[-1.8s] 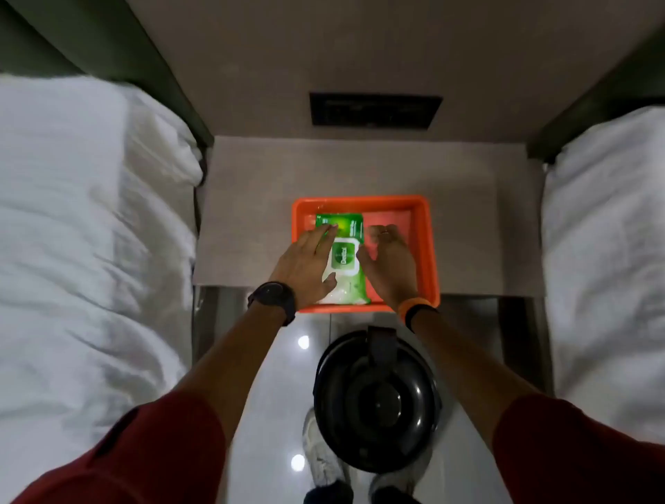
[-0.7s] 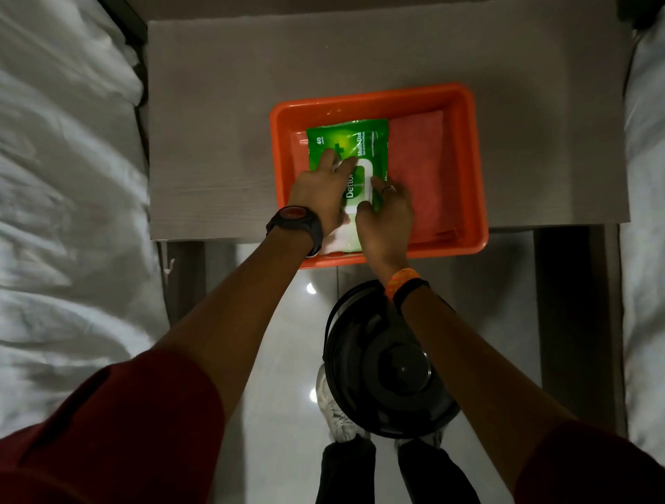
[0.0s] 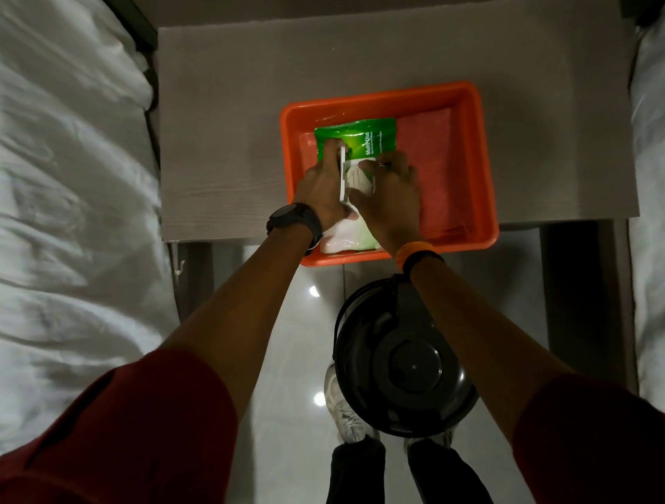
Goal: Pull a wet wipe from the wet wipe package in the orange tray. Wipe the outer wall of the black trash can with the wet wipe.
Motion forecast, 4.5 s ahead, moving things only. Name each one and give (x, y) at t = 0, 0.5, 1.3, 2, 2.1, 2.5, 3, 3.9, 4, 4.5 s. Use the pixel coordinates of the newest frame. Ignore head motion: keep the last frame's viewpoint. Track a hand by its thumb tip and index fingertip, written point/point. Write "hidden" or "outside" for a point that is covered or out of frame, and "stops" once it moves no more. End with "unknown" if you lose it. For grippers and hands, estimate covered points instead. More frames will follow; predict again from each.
green wet wipe package: (355, 183) (359, 185) (386, 230) stops
white wet wipe: (359, 178) (426, 186) (524, 367) (454, 356) (446, 355) (464, 312) (463, 313) (470, 325) (455, 334) (459, 336)
black pedal trash can: (405, 358) (405, 358) (410, 366) (422, 357) (422, 352) (423, 357) (423, 368) (413, 381) stops
left hand: (357, 212)/(342, 151) (354, 221)/(367, 174) (468, 341)/(473, 313) (432, 408)/(428, 385) (424, 409)/(421, 388) (427, 412)/(423, 389) (438, 420)/(434, 395) (419, 367)/(411, 353) (420, 360)/(411, 348) (416, 350)/(409, 341)
right hand: (355, 191)/(364, 168) (444, 180)/(441, 189) (541, 357)/(545, 358) (460, 373)/(458, 342) (440, 381)/(434, 347) (453, 337)/(448, 312) (465, 321)/(458, 303) (469, 328)/(463, 314) (461, 341)/(450, 322) (457, 354)/(449, 329)

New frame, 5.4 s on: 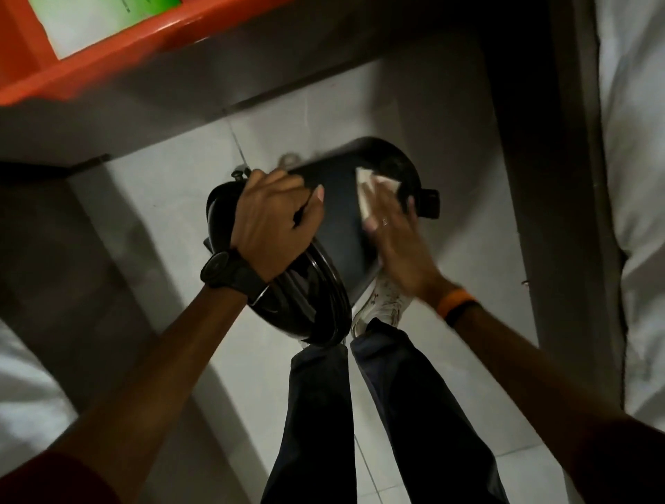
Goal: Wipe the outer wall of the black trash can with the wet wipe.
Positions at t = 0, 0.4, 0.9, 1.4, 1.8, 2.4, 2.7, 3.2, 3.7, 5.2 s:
white wet wipe: (372, 190) (342, 207) (359, 188) (351, 198) (382, 160) (360, 205) (377, 187) (381, 188) (330, 206) (405, 212)
black pedal trash can: (317, 234) (313, 231) (306, 241) (304, 222) (300, 212) (302, 253) (302, 244) (310, 244) (289, 236) (282, 186)
left hand: (314, 181)/(300, 216) (302, 162)/(287, 201) (313, 177)/(294, 210) (284, 110)/(266, 151) (335, 163)/(311, 185) (278, 159)/(258, 188) (270, 145)/(252, 176) (259, 119)/(263, 142) (298, 161)/(274, 194) (331, 237)/(291, 151)
right hand: (367, 223)/(365, 186) (343, 236)/(330, 196) (359, 214)/(358, 179) (355, 240)/(351, 194) (381, 169)/(383, 151) (364, 227)/(353, 196) (385, 205)/(382, 186) (384, 206)/(384, 182) (350, 248)/(323, 223) (414, 204)/(409, 201)

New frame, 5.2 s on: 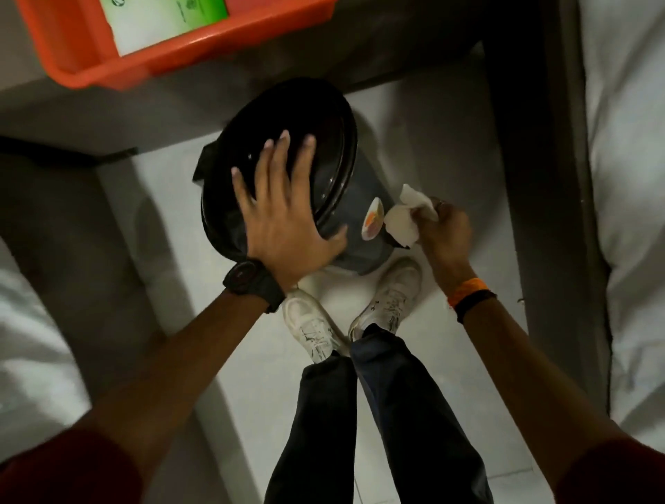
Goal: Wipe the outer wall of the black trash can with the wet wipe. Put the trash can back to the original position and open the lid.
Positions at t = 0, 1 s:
white wet wipe: (408, 215) (429, 247)
black pedal trash can: (299, 179) (301, 226)
left hand: (340, 228)/(311, 147) (311, 320)/(307, 258)
right hand: (417, 207)/(412, 205) (429, 252)/(425, 245)

